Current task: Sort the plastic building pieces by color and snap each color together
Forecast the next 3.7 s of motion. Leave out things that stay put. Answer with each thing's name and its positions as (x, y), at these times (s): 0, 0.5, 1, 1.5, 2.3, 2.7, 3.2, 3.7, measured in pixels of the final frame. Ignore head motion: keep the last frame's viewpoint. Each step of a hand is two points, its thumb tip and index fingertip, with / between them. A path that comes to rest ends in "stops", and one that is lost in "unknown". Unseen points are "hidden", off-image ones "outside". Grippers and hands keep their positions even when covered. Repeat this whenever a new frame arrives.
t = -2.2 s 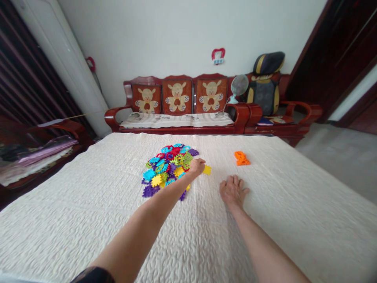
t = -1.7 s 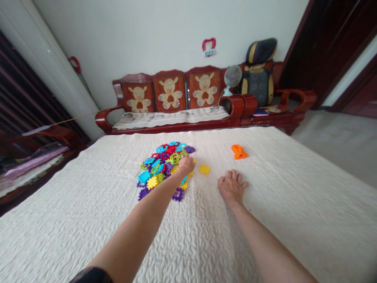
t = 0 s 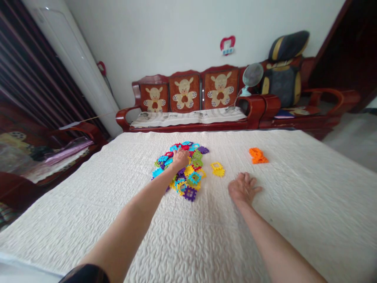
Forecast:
left hand: (189, 158)/(189, 157) (206, 157)/(206, 158) (168, 170)/(171, 170) (170, 183)/(170, 175) (160, 181)/(162, 176) stops
right hand: (239, 181)/(239, 178) (239, 181)/(238, 178) (235, 181)/(233, 174) (188, 193)/(191, 180) (168, 182)/(167, 178) (166, 178)/(165, 177) (168, 180)/(165, 176) (166, 177)/(164, 174)

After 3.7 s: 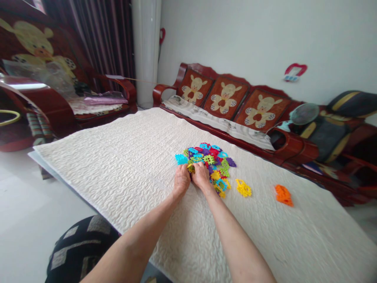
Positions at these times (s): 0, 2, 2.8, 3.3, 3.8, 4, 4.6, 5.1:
solid yellow building piece: (191, 168) (245, 190) hidden hidden hidden hidden hidden hidden
solid yellow building piece: hidden hidden (200, 179) (200, 180) (200, 181) (202, 175) (246, 187) hidden
left hand: (186, 169)/(190, 167) (200, 173)/(203, 171) (193, 177)/(196, 176) (193, 178)/(195, 177) (190, 175)/(193, 173) (189, 175)/(193, 169) (192, 177)/(196, 175) (211, 195)/(213, 182)
right hand: (194, 170)/(192, 166) (252, 193)/(253, 190) (206, 182)/(204, 179) (200, 185)/(199, 177) (199, 187)/(200, 177) (197, 180)/(202, 169) (243, 189)/(249, 182) (222, 195)/(224, 187)

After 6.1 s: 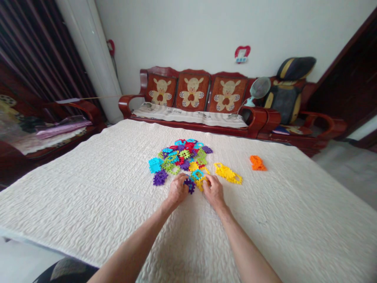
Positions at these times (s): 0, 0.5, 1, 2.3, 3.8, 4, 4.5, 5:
light blue frame building piece: (198, 175) (199, 175) (186, 175) (186, 172) (186, 172) (186, 172) (186, 172) hidden
yellow frame building piece: (202, 184) (213, 179) (210, 178) hidden hidden hidden hidden hidden
yellow building piece: hidden hidden hidden hidden hidden hidden (181, 148) (230, 175)
left hand: (183, 185)/(189, 178) (195, 184)/(200, 175) (181, 182)/(185, 176) (180, 182)/(185, 176) (178, 173)/(175, 165) (177, 173)/(175, 165) (177, 172)/(175, 165) (183, 177)/(186, 172)
right hand: (205, 180)/(203, 176) (214, 176)/(213, 172) (212, 178)/(209, 172) (195, 165)/(197, 166) (178, 156)/(174, 151) (176, 157)/(173, 152) (184, 151)/(179, 141) (228, 179)/(231, 170)

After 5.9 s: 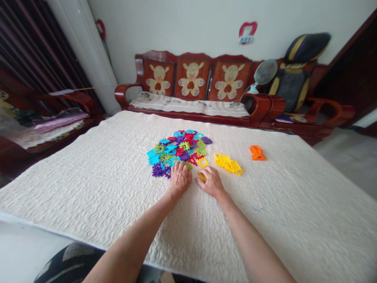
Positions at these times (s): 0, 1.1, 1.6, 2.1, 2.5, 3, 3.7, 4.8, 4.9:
yellow openwork building piece: (202, 177) (201, 163) (210, 168) (221, 161) hidden hidden hidden hidden hidden
green window building piece: (185, 145) (185, 145) (185, 145) (185, 145) (185, 145) (184, 145) (195, 153) stops
left hand: (190, 171)/(189, 170) (189, 170)/(189, 169) (189, 170)/(189, 170) (189, 170)/(189, 170) (188, 170)/(189, 171) (186, 169)/(188, 169) (183, 169)/(186, 166) (180, 169)/(184, 162) (181, 168)/(184, 162)
right hand: (198, 178)/(198, 174) (201, 166)/(201, 158) (209, 171)/(208, 164) (222, 165)/(222, 157) (211, 161)/(207, 161) (182, 147)/(184, 141) (193, 154)/(195, 148) (187, 140)/(184, 139) (186, 139)/(182, 139)

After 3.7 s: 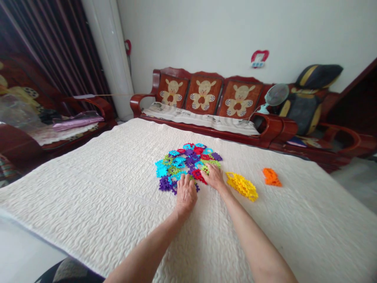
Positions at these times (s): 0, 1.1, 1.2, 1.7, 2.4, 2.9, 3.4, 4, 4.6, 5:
green window building piece: (204, 169) (205, 172) (205, 172) (203, 174) (199, 175) (198, 171) stops
left hand: (192, 185)/(194, 182) (188, 185)/(192, 178) (189, 185)/(192, 178) (192, 185)/(196, 179) (183, 183)/(187, 179) (189, 189)/(191, 181) (190, 193)/(194, 187) (195, 191)/(201, 188) (234, 172)/(233, 169) (241, 174)/(241, 173)
right hand: (203, 170)/(204, 164) (197, 154)/(194, 152) (196, 154)/(192, 152) (205, 174)/(201, 169) (204, 181)/(203, 173) (207, 180)/(207, 170) (209, 179)/(212, 170) (238, 199)/(233, 190) (246, 197)/(255, 185) (248, 200)/(254, 186)

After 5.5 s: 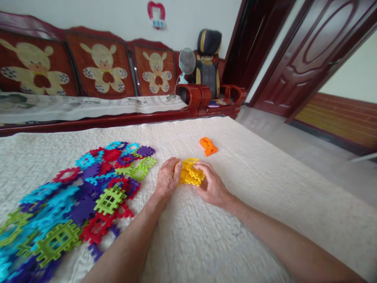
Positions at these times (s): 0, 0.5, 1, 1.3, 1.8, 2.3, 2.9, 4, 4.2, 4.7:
bunch of yellow building pieces: (191, 173) (192, 177) (193, 182) stops
small yellow square building piece: hidden (193, 162) (193, 162) (193, 162) (199, 158) (220, 165) (217, 151) (216, 161) (222, 164) (223, 163)
right hand: (196, 186)/(193, 168) (203, 179)/(199, 170) (198, 195)/(194, 172) (205, 168)/(198, 162) (206, 160)/(198, 156) (227, 156)/(229, 159) (214, 157)/(218, 144) (215, 166)/(212, 156) (223, 171)/(216, 159) (228, 170)/(217, 161)

